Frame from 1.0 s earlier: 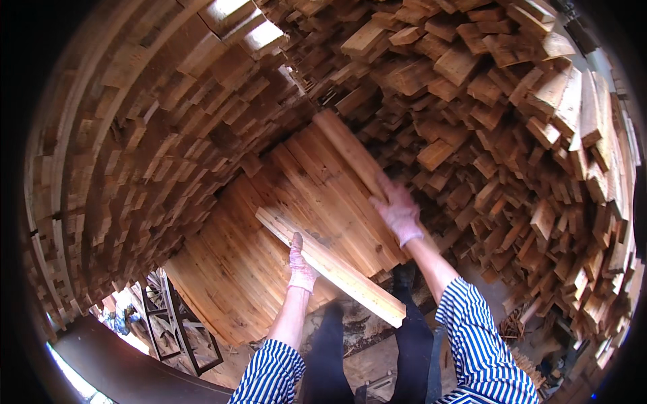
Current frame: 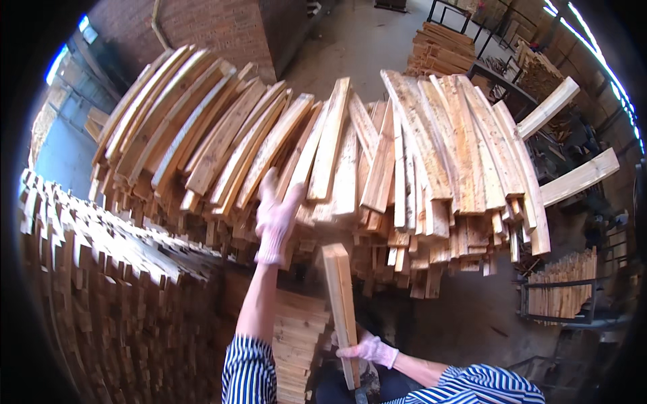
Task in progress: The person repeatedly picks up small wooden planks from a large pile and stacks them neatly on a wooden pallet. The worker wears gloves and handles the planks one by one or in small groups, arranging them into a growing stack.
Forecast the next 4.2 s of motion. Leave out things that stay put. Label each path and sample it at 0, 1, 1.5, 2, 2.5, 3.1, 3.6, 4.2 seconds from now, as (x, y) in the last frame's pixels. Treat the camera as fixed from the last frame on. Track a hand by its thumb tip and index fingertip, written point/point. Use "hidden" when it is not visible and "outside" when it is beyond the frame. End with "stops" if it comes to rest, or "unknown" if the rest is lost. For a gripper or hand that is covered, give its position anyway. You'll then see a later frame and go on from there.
pale wooden planks: (342, 311) (318, 262) (338, 300) (273, 338) (250, 348) (342, 394) (309, 383) (306, 343)
bunch of wooden planks: (326, 141) (296, 252) (309, 300) (236, 348) (237, 367) outside outside outside
left hand: (309, 190)/(282, 175) (320, 325)/(286, 305) (317, 305)/(314, 295) (273, 369)/(256, 344) (255, 378)/(248, 363) outside/(264, 402) outside/(271, 398) outside
right hand: (339, 353)/(339, 332) (321, 299)/(321, 286) (330, 329)/(328, 309) (302, 381)/(286, 354) (273, 373)/(265, 357) (338, 394)/(339, 393) (306, 397)/(309, 385) (307, 340)/(298, 339)

